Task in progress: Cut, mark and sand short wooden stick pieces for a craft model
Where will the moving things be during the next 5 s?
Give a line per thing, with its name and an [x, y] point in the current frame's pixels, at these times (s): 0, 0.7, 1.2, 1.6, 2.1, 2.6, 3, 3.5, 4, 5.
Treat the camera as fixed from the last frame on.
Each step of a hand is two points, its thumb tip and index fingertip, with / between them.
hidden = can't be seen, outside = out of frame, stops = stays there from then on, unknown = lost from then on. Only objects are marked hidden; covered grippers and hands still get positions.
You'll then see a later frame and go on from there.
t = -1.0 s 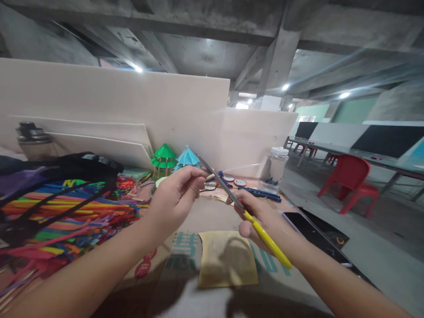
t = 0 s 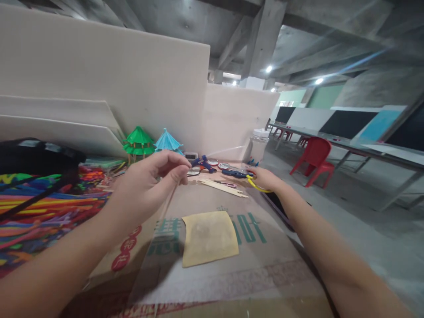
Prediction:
thin wooden stick: [203, 168] [222, 180] [216, 210] [213, 213] [209, 208] [212, 207] [206, 211] [207, 215] [216, 190] [219, 184]
left hand: [186, 167]/[186, 170] [191, 159]/[183, 169] [196, 244]/[200, 227] [195, 249]/[196, 231] [196, 249]/[196, 231] [196, 249]/[195, 231] [196, 248]/[194, 232] [195, 249]/[195, 232] [195, 250]/[196, 230] [194, 249]/[197, 227]
right hand: [247, 181]/[242, 175] [227, 184]/[228, 161] [207, 211]/[212, 228] [200, 220]/[203, 233] [200, 226]/[204, 235] [200, 225]/[201, 234] [198, 229]/[200, 239] [196, 231]/[198, 242] [210, 192]/[212, 205] [208, 196]/[210, 209]

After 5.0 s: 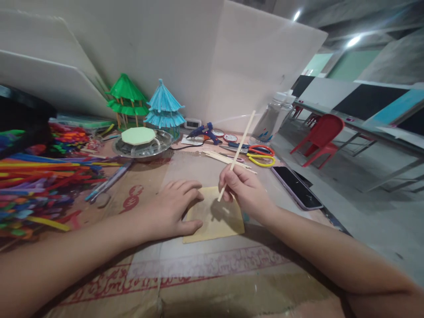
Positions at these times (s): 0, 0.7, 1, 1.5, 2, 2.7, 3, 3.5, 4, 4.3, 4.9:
thin wooden stick: [237, 156] [271, 125] [266, 127] [265, 173] [231, 161] [208, 189] [208, 189] [215, 189] [223, 189] stops
yellow sandpaper sheet: [213, 215] [150, 119] [134, 139] [144, 134] [146, 133] [132, 139] stops
purple pen: [112, 181] [112, 181] [112, 181] hidden hidden hidden hidden [209, 220] [258, 161] [235, 165] [237, 160]
left hand: [198, 223]/[201, 202] [138, 126]/[136, 106] [125, 132]/[122, 124] [145, 145]/[144, 149] [146, 143]/[142, 150] [131, 173]/[127, 164] unknown
right hand: [223, 170]/[221, 185] [255, 135]/[246, 151] [249, 140]/[242, 154] [232, 159]/[223, 157] [226, 167]/[224, 161] [211, 187]/[205, 185] [212, 187]/[205, 185] [213, 213]/[196, 216] [256, 133]/[244, 145] [233, 154]/[229, 160] [235, 151]/[230, 147]

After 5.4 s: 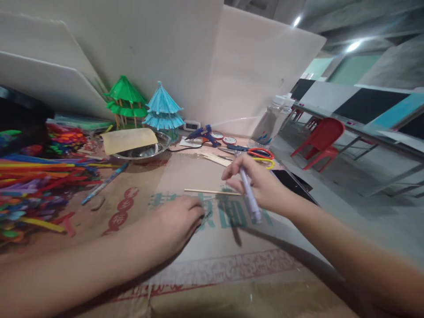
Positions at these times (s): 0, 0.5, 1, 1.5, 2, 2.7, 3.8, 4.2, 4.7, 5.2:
purple pen: [250, 194] [235, 193] [235, 192] [234, 197] [233, 209] [235, 211] [235, 212] [234, 210] [236, 199] [234, 201]
clear plastic ruler: [207, 210] [201, 196] [203, 198] [207, 208] [208, 208] stops
left hand: [198, 217]/[204, 217] [192, 205]/[194, 206] [194, 209]/[200, 202] [184, 232]/[200, 220] [184, 237]/[202, 217] [184, 238]/[205, 215] [183, 238]/[205, 214] [179, 242]/[202, 217] unknown
right hand: [227, 183]/[233, 176] [228, 189]/[227, 189] [228, 188]/[226, 189] [222, 192]/[223, 194] [220, 202]/[219, 206] [220, 202]/[219, 209] [222, 202]/[221, 210] [221, 201]/[222, 207] [228, 198]/[228, 198] [226, 199]/[227, 199]

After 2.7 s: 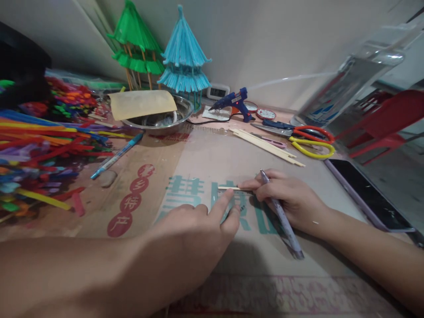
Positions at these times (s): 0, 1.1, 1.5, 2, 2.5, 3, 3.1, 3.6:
purple pen: [282, 215] [282, 216] [280, 212] [282, 197] [280, 200] [286, 201] [283, 207] [281, 212]
right hand: [257, 197]/[257, 207] [258, 196]/[260, 208] [259, 195]/[262, 204] [268, 192]/[271, 194] [265, 194]/[269, 195] [265, 190]/[271, 199] [260, 193]/[265, 202] [257, 197]/[255, 204]

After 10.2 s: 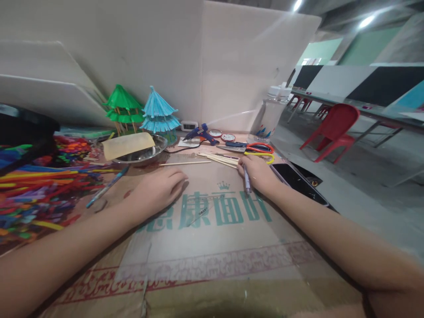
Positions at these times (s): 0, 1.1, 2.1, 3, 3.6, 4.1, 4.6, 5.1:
purple pen: [246, 178] [230, 205] [228, 205] stops
clear plastic ruler: [200, 208] [203, 205] [208, 208] stops
thin wooden stick: [227, 163] [207, 190] [205, 194] stops
left hand: [185, 183]/[185, 182] [203, 191]/[209, 186] [176, 231]/[196, 218] [179, 236]/[196, 218] [182, 238]/[196, 219] [184, 236]/[198, 218] [180, 240]/[200, 216] [176, 239]/[197, 218]
right hand: [241, 165]/[240, 171] [217, 191]/[213, 193] [212, 193]/[207, 194] [210, 194]/[203, 198] stops

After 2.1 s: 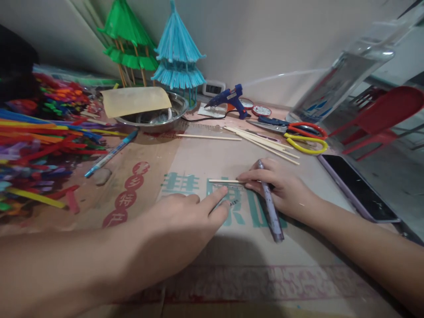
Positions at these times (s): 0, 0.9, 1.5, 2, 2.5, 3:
left hand: [197, 222]/[221, 208] [200, 227]/[220, 208] [202, 229]/[220, 209] [206, 228]/[222, 208] [200, 230]/[224, 206] [195, 229]/[220, 208]

